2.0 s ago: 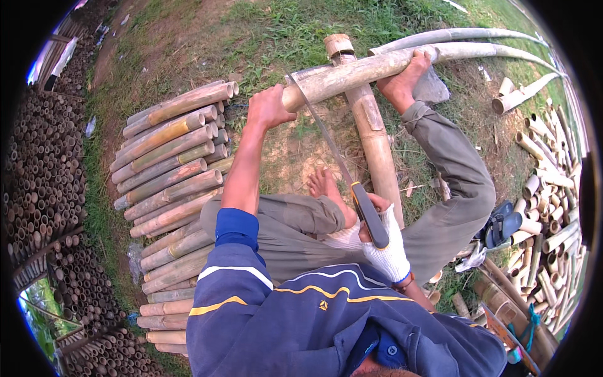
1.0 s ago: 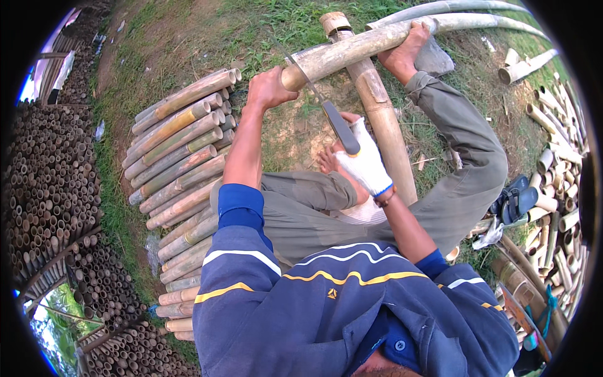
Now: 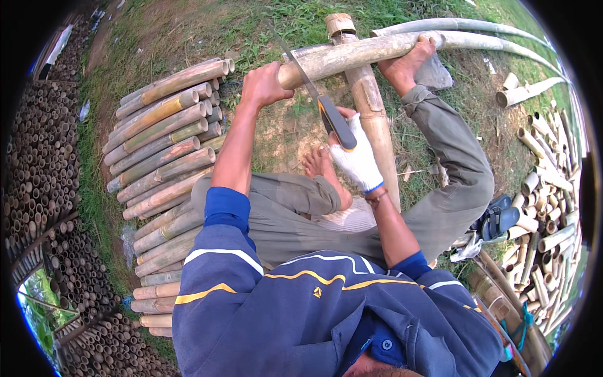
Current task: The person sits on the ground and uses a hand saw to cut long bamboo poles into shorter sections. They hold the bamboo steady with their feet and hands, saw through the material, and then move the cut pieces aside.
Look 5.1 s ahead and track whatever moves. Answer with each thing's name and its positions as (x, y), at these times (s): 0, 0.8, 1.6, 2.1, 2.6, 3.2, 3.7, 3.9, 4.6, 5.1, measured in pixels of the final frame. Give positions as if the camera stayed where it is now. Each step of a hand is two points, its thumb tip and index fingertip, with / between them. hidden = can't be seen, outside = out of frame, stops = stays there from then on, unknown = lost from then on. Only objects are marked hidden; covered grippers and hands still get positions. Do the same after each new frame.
hand saw with black and yellow handle: (317, 96) (309, 74) (310, 87) stops
right hand: (331, 141)/(340, 115) (312, 113)/(321, 87) (319, 141)/(330, 118) (314, 191)/(316, 172) (311, 186)/(315, 169) (313, 189)/(314, 166) (314, 187)/(320, 172) stops

